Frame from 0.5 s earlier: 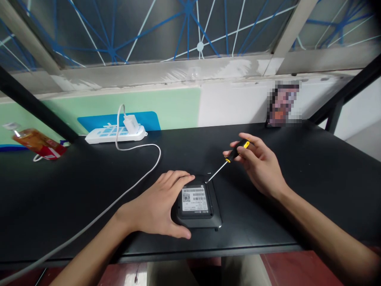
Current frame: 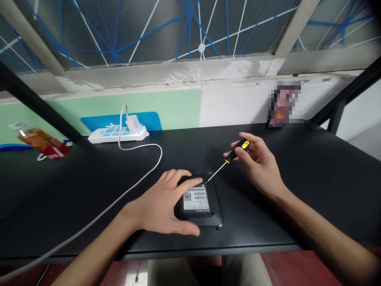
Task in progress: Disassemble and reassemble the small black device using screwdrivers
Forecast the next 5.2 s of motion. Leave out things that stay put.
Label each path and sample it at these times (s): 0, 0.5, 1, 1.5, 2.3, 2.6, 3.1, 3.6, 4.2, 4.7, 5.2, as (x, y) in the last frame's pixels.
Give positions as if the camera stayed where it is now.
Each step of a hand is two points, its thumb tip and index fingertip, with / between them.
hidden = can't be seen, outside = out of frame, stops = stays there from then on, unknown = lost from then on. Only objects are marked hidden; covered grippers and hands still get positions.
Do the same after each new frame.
black and yellow screwdriver: (228, 160) (232, 159) (236, 153) (233, 155) (228, 171) (227, 173) (225, 176) (227, 172) (216, 159) (210, 164) (212, 168)
left hand: (197, 235)/(201, 181) (205, 218)/(207, 184) (206, 225)/(205, 182) (199, 240)/(202, 181) (200, 232)/(202, 179) (200, 233)/(202, 180) (204, 241)/(209, 207) (208, 240)/(213, 215) (167, 166)/(174, 167) (167, 171)/(177, 171) (164, 171)/(175, 170)
right hand: (234, 147)/(239, 136) (238, 147)/(245, 130) (243, 142)/(252, 127) (239, 144)/(247, 130) (229, 152)/(231, 141) (227, 155)/(229, 143) (225, 160)/(230, 144) (230, 155)/(235, 140) (225, 156)/(231, 151) (217, 163)/(224, 155) (222, 161)/(224, 154)

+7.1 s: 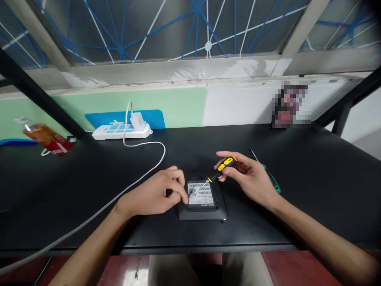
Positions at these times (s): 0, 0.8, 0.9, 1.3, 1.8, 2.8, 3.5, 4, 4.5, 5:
black and yellow screwdriver: (211, 180) (236, 161) (236, 160) (234, 161) (227, 153) (228, 155) stops
left hand: (177, 192)/(189, 206) (182, 188)/(191, 190) (190, 201)/(195, 184) (193, 229)/(201, 177) (194, 221)/(202, 175) (195, 224)/(200, 170) (195, 224)/(196, 168) stops
right hand: (221, 167)/(217, 155) (250, 145)/(253, 134) (249, 145)/(254, 133) (254, 149)/(256, 131) (236, 139)/(241, 121) (248, 141)/(245, 122) (246, 141)/(244, 127) (242, 143)/(246, 121) (242, 145)/(244, 125) (237, 146)/(244, 125)

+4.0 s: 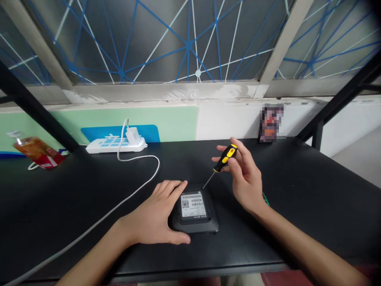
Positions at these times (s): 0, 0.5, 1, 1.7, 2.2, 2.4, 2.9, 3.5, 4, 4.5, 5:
black and yellow screwdriver: (217, 170) (216, 172) (216, 171) (220, 172) (220, 170) (219, 169) (217, 170) (220, 180) stops
small black device with white label: (195, 209) (195, 209) (195, 209) (195, 209) (195, 209) (195, 208) (195, 208) (193, 200) stops
right hand: (229, 159)/(231, 138) (229, 160)/(229, 142) (225, 162)/(230, 142) (235, 162)/(236, 146) (234, 159)/(234, 141) (235, 160)/(235, 138) (224, 161)/(232, 140) (223, 166)/(231, 145) (229, 165)/(229, 148) (230, 162)/(226, 147) (222, 164)/(224, 148)

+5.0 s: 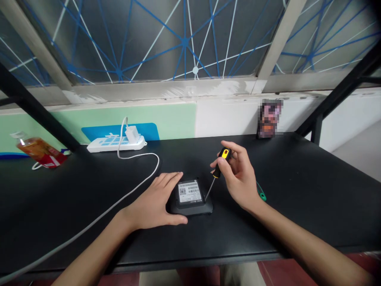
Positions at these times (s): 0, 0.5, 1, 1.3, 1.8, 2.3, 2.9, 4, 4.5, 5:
black and yellow screwdriver: (215, 176) (216, 176) (216, 177) (215, 176) (216, 178) (215, 175) (216, 177) (212, 174) (201, 183) (199, 182)
right hand: (219, 159)/(221, 144) (226, 157)/(222, 143) (217, 161)/(220, 145) (225, 157)/(221, 142) (218, 160)/(220, 145) (227, 157)/(223, 138) (225, 158)/(221, 144) (218, 159)/(226, 143) (206, 174)/(216, 156) (217, 167)/(211, 151)

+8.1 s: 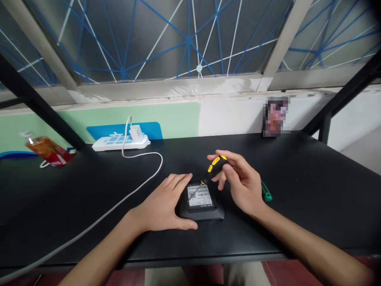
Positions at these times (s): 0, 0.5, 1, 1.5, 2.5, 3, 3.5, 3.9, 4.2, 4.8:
black and yellow screwdriver: (205, 181) (204, 182) (204, 180) (205, 181) (223, 162) (223, 160) (223, 161) (224, 162) (223, 161) (221, 164)
right hand: (224, 165)/(218, 152) (223, 166)/(215, 153) (219, 168)/(216, 149) (216, 167)/(216, 149) (231, 149)/(238, 137) (234, 148)/(238, 133) (228, 150)/(238, 135) stops

